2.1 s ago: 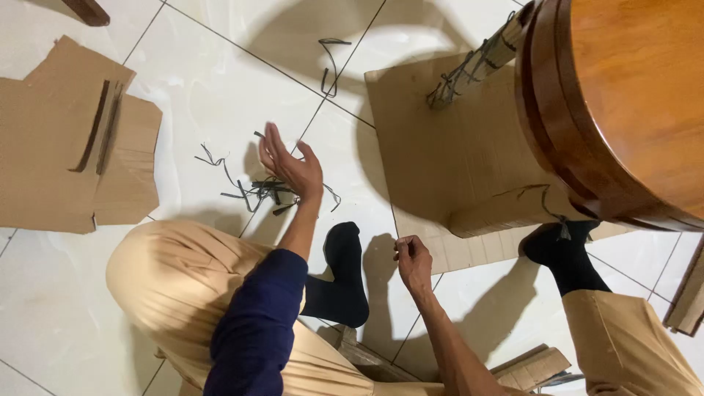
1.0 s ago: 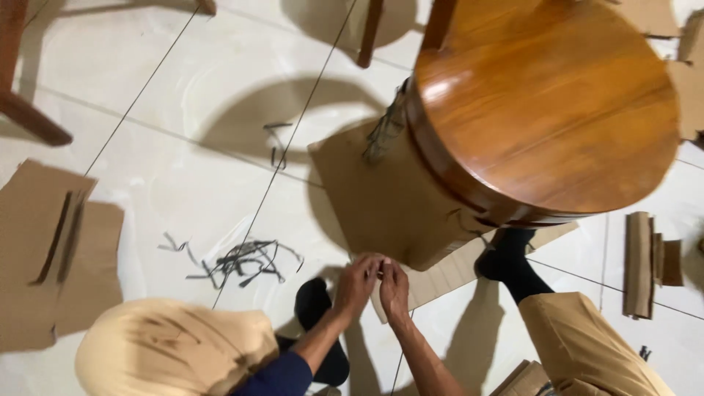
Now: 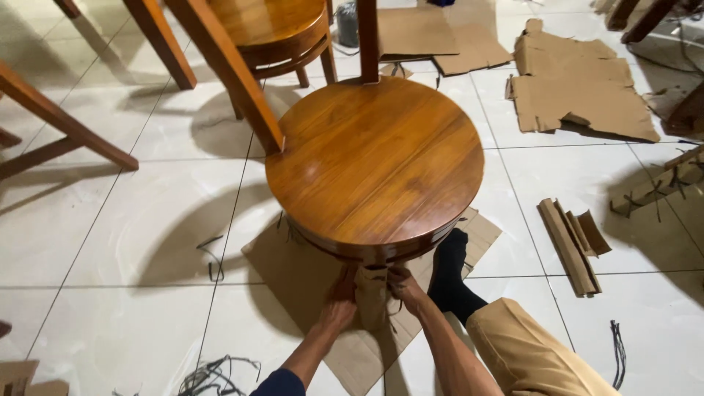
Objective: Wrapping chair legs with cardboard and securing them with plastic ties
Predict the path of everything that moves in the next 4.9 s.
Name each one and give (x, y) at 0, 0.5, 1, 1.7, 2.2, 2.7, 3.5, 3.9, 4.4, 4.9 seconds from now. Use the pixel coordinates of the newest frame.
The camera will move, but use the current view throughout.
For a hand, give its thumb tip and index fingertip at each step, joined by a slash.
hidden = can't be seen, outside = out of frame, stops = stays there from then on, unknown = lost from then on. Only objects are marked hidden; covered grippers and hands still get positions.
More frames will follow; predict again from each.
dark plastic tie: (394, 308) (397, 302) (398, 303) (387, 279) (377, 297) (374, 301) (371, 307) (366, 294) (377, 295) (381, 313)
left hand: (355, 291)/(355, 265) (360, 271)/(366, 271) (360, 270)/(362, 272) (341, 264)/(342, 265) (341, 271)/(343, 263) (346, 293)/(342, 276) (369, 315)/(365, 302) (372, 315)/(363, 298) (381, 310)/(375, 291) (372, 299)/(365, 297)
right hand: (385, 274)/(382, 274) (378, 269)/(383, 282) (383, 281)/(378, 281) (396, 286)/(395, 281) (383, 307)/(378, 290) (381, 314)/(377, 295) (381, 303)/(380, 300) (375, 310)/(373, 294) (376, 307)/(370, 299) (379, 308)/(376, 297)

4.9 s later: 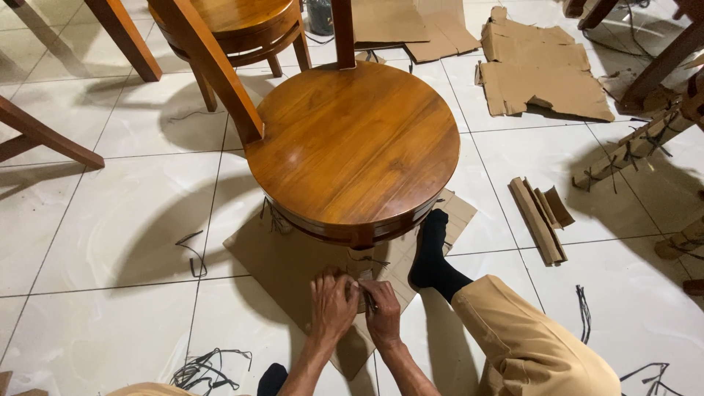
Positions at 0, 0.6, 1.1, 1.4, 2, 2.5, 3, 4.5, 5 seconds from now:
dark plastic tie: (365, 297) (367, 291) (378, 277) (371, 275) (365, 281) (366, 284) (369, 277) (370, 293) (369, 280)
left hand: (355, 285)/(348, 284) (359, 281)/(365, 289) (340, 282)/(347, 280) (338, 287)/(339, 284) (346, 283)/(359, 295) (361, 286)/(364, 290) (368, 283)/(363, 290) (366, 283)/(369, 281) (365, 283)/(364, 279)
right hand: (363, 293)/(359, 282) (363, 294)/(362, 283) (395, 270)/(381, 276) (393, 260)/(382, 268) (375, 254)/(373, 255) (372, 260)/(373, 259) (372, 258)/(371, 257) (371, 298)/(371, 300) (370, 282)/(372, 282)

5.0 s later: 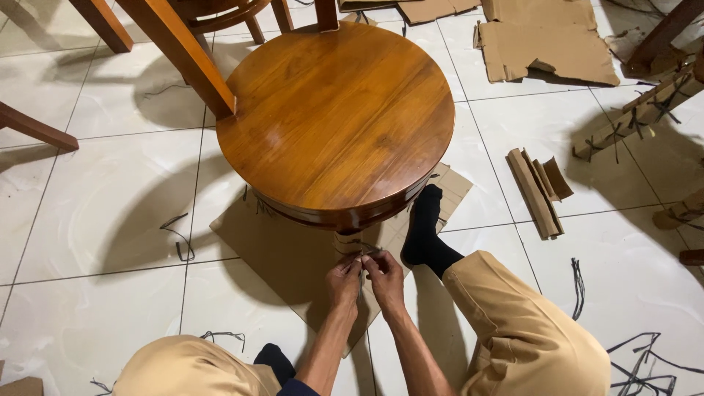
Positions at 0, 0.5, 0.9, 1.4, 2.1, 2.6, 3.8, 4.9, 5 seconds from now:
left hand: (359, 259)/(358, 256) (360, 260)/(359, 260) (360, 262)/(357, 259) (359, 260)/(356, 259) (360, 260)/(357, 259) (357, 259)/(355, 258) (350, 266)/(347, 285) (355, 251)/(350, 261) (361, 254)/(349, 264)
right hand: (364, 259)/(366, 259) (368, 262)/(369, 263) (366, 255)/(364, 259) (363, 255)/(367, 254) (381, 255)/(390, 257) (359, 269)/(365, 263) (368, 227)/(364, 238) (368, 233)/(373, 244) (368, 232)/(370, 242)

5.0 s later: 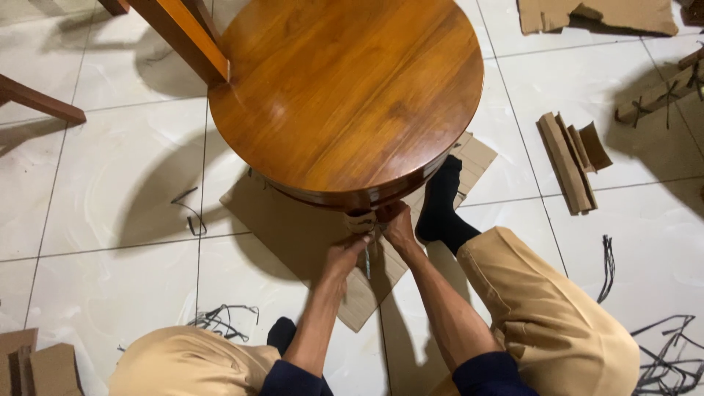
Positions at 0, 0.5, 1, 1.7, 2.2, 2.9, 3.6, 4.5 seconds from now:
dark plastic tie: (368, 244) (374, 236) (369, 229) (369, 240) (367, 239) (372, 237) (371, 229) (372, 229)
left hand: (372, 237)/(360, 246) (370, 241)/(370, 247) (368, 237)/(368, 245) (369, 237)/(368, 238) (366, 239)/(369, 240) (368, 239)/(366, 237) (369, 240)/(364, 241) (353, 239)/(351, 250)
right hand: (380, 211)/(382, 222) (377, 206)/(403, 214) (379, 228)/(382, 234) (374, 246)/(369, 251) (372, 246)/(367, 252) (371, 240)/(369, 242) (375, 232)/(369, 236) (384, 226)/(378, 232)

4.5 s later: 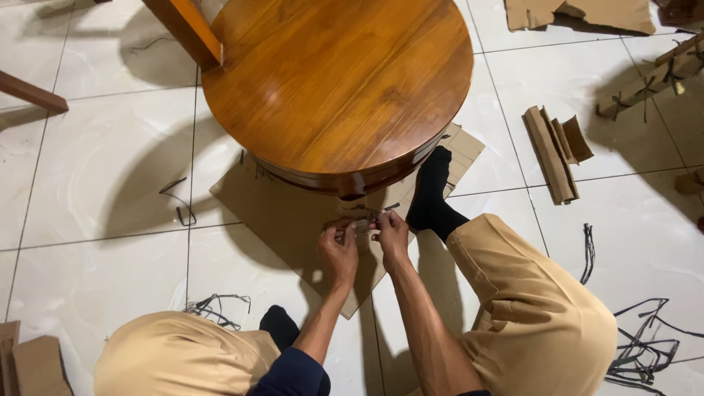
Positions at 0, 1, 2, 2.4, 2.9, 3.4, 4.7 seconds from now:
dark plastic tie: hidden hidden (199, 319) (277, 255) (336, 263) hidden (363, 236)
left hand: (350, 224)/(349, 235) (246, 284)/(224, 280) (233, 299)/(213, 301) (277, 259)/(276, 250) (316, 271)/(315, 265) (336, 223)/(336, 223) (336, 250)/(336, 250)
right hand: (380, 213)/(374, 219) (321, 292)/(322, 300) (329, 295)/(329, 299) (309, 272)/(307, 266) (358, 272)/(352, 264) (377, 200)/(376, 201) (362, 245)/(364, 247)

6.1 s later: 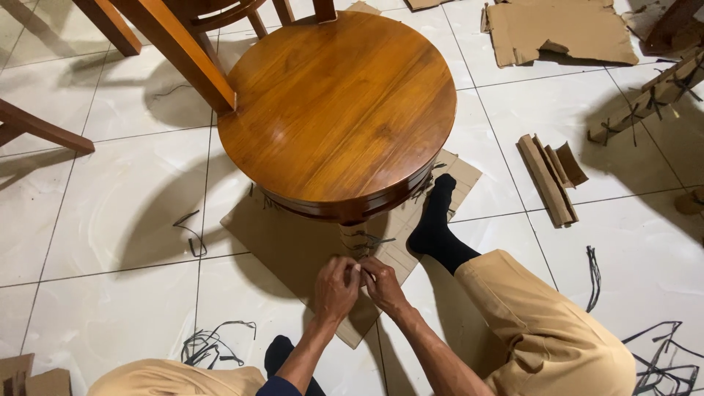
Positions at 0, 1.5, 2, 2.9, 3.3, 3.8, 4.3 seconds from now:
dark plastic tie: (362, 267) (365, 263) (363, 261) (359, 267) (363, 260) (365, 255) (369, 254)
left hand: (356, 267)/(355, 267) (360, 261)/(361, 266) (350, 258)/(356, 267) (339, 264)/(336, 266) (343, 261)/(344, 264) (351, 263)/(359, 277) (358, 259)/(360, 261)
right hand: (362, 271)/(353, 268) (367, 268)/(364, 266) (371, 263)/(370, 266) (368, 258)/(369, 256) (372, 257)/(371, 259) (375, 248)/(373, 244) (381, 248)/(379, 250)

